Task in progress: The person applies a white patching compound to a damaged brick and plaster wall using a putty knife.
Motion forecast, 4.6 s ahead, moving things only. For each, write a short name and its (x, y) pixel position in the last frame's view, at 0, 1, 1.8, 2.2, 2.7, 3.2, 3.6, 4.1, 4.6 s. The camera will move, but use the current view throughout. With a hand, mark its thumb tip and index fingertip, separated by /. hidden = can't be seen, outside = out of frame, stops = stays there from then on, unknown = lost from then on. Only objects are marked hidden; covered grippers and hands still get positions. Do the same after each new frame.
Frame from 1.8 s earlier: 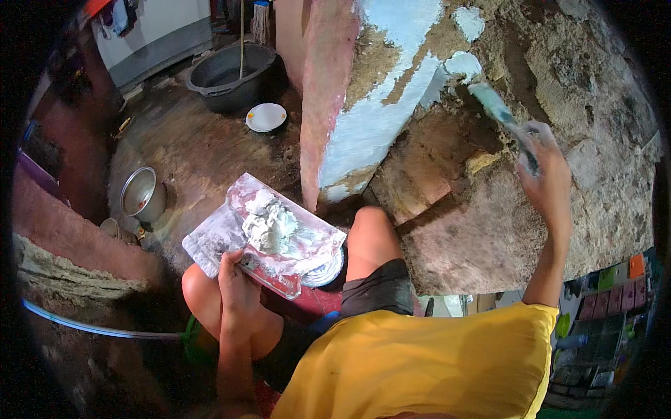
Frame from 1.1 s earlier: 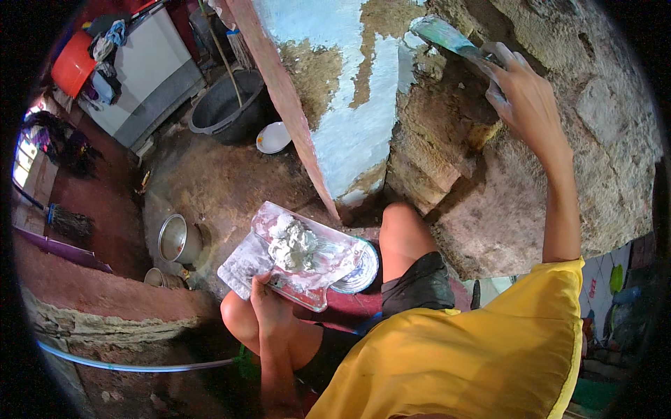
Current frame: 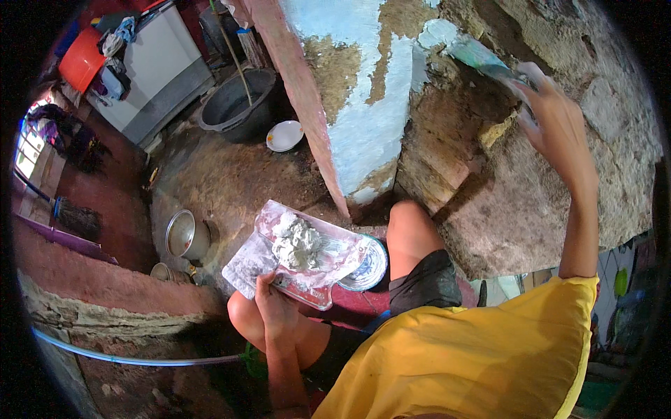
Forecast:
teal-handled putty knife: (498, 69) (369, 217) (465, 139) (485, 40) (475, 38) (462, 46) (458, 52) (464, 53) (476, 57)
red and white scraper boards with patching compound: (294, 252) (299, 246) (274, 246) (282, 245) (283, 244) (285, 246) stops
left hand: (269, 274)/(280, 254) (261, 253)/(277, 247) (242, 268)/(256, 257) (248, 272)/(260, 270) (251, 269)/(263, 267) (257, 274)/(262, 272) (257, 277)/(261, 276) (254, 277)/(260, 275) (260, 276)/(259, 273)
right hand: (533, 116)/(521, 82) (399, 218)/(377, 212) (492, 170)/(481, 143) (522, 85)/(502, 53) (508, 73)/(489, 48) (496, 80)/(480, 61) (494, 86)/(479, 71) (505, 98)/(482, 72) (513, 94)/(493, 68)

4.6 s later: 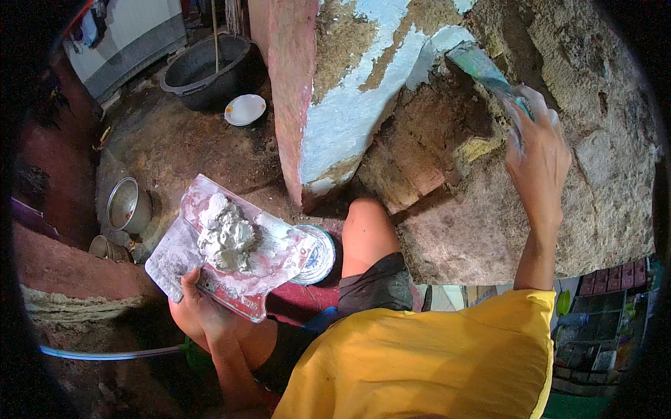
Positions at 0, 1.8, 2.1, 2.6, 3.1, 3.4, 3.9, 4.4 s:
teal-handled putty knife: (494, 82) (497, 74) (483, 67) (481, 67) (489, 79) (469, 96) (462, 87) (467, 89)
right hand: (521, 130)/(509, 98) (522, 122)/(515, 92) (510, 114)/(500, 84) (510, 110)/(501, 83) (519, 130)/(504, 94) (510, 146)/(489, 111) (494, 127)/(478, 97) (498, 138)/(481, 103)

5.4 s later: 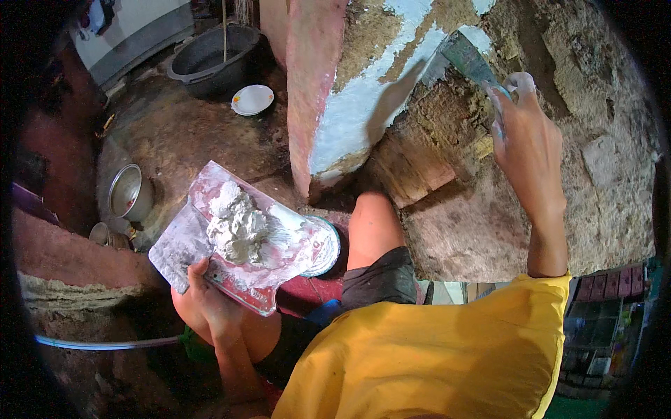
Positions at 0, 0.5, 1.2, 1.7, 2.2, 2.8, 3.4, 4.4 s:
teal-handled putty knife: (484, 76) (494, 74) (490, 75) (498, 72) (477, 82) (473, 84) (476, 85) (486, 74)
left hand: (198, 262)/(194, 253) (198, 260)/(195, 249) (198, 260)/(195, 250) (198, 261)/(194, 251) (200, 260)/(197, 248) (203, 260)/(210, 246) (202, 258)/(196, 247) (203, 262)/(199, 249)

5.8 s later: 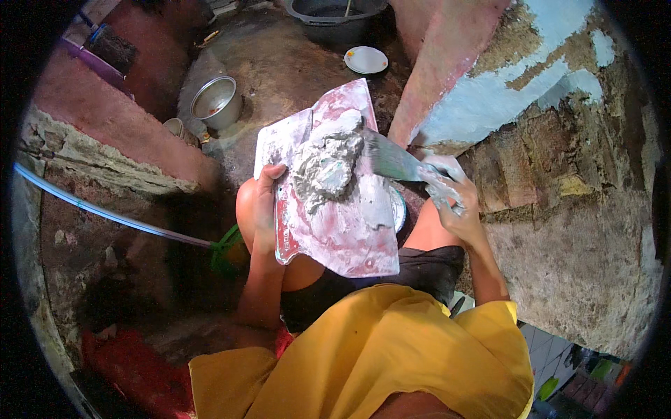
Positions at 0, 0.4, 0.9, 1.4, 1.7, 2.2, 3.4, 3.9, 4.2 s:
teal-handled putty knife: (416, 171) (448, 217) (413, 218) (458, 176) (567, 170) (595, 159) (600, 149) (605, 166) (599, 151)
red and white scraper boards with patching compound: (327, 180) (311, 162) (320, 164) (337, 174) (329, 176) stops
left hand: (280, 156)/(304, 160) (271, 172)/(279, 168) (285, 185)/(285, 169) (291, 174)/(290, 173) (279, 176)/(287, 177) (282, 179)/(285, 173) (287, 179)/(292, 170) (280, 179)/(278, 176) (286, 177)/(290, 173)
right hand: (437, 192)/(428, 172) (470, 234)/(465, 207) (436, 243)/(428, 219) (467, 215)/(471, 184) (566, 222)/(570, 189) (604, 195)/(599, 178) (605, 187)/(610, 171) (598, 201)/(610, 187) (593, 191)/(603, 176)

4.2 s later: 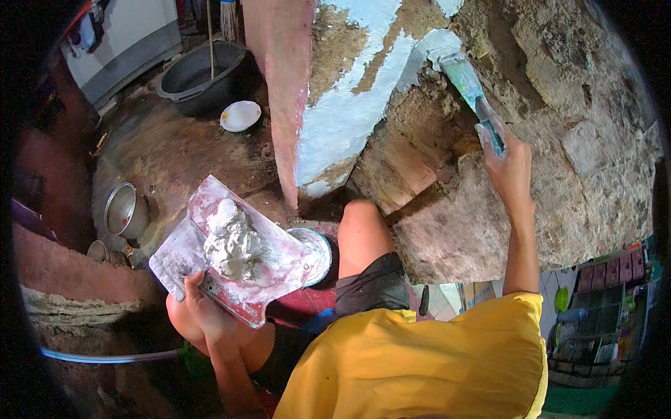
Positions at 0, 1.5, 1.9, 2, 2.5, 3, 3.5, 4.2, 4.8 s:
teal-handled putty knife: (475, 96) (344, 206) (331, 205) (346, 188) (348, 198) (332, 236) (331, 209) (328, 203) (333, 224)
red and white scraper boards with patching compound: (231, 250) (228, 251) (220, 253) (217, 254) (230, 260) (215, 254) (251, 257) (263, 268) (266, 269)
left hand: (195, 270)/(200, 264) (185, 272)/(197, 263) (181, 279)/(190, 262) (181, 277)/(192, 255) (187, 279)/(199, 259) (193, 286)/(195, 261) (214, 280)/(226, 265) (222, 259)/(237, 249) (224, 260)/(239, 245)
right hand: (485, 136)/(489, 116) (368, 210)/(351, 194) (355, 207)/(339, 192) (372, 195)/(356, 190) (365, 190)/(359, 197) (355, 232)/(342, 236) (355, 202)/(346, 207) (361, 202)/(341, 192) (374, 213)/(355, 208)

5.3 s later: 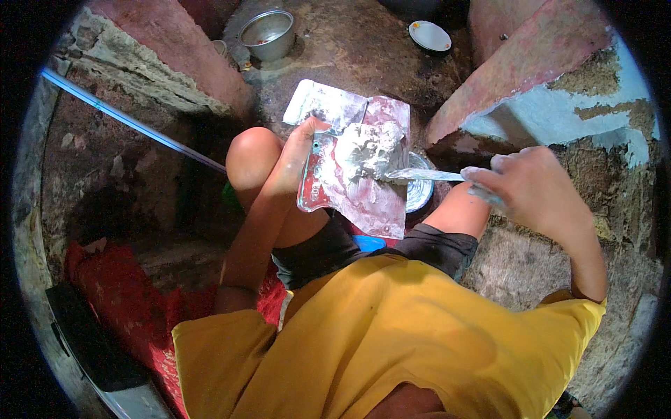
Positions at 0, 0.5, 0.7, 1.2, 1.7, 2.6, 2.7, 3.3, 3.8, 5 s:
teal-handled putty knife: (446, 176) (468, 177) (466, 172) (480, 161) (581, 210) (630, 200) (630, 199) (626, 202) (623, 202) (632, 213)
red and white scraper boards with patching compound: (353, 157) (355, 146) (353, 145) (360, 134) (341, 136) (347, 139) (349, 139) (354, 136) (355, 133) (361, 135)
left hand: (324, 123)/(344, 122) (316, 119)/(341, 117) (316, 121)/(342, 118) (313, 112)/(337, 108) (291, 118)/(286, 113) (293, 118)/(298, 108) (297, 115)/(303, 109) (298, 103)/(319, 109) (299, 104)/(321, 108) (312, 107)/(332, 107)
right hand: (500, 194)/(484, 174) (496, 177)/(489, 173) (491, 173)/(485, 168) (498, 180)/(489, 168) (578, 243)/(577, 215) (609, 237)/(625, 227) (610, 235)/(625, 225) (607, 235)/(622, 220) (603, 238)/(617, 221) (617, 259)/(631, 235)

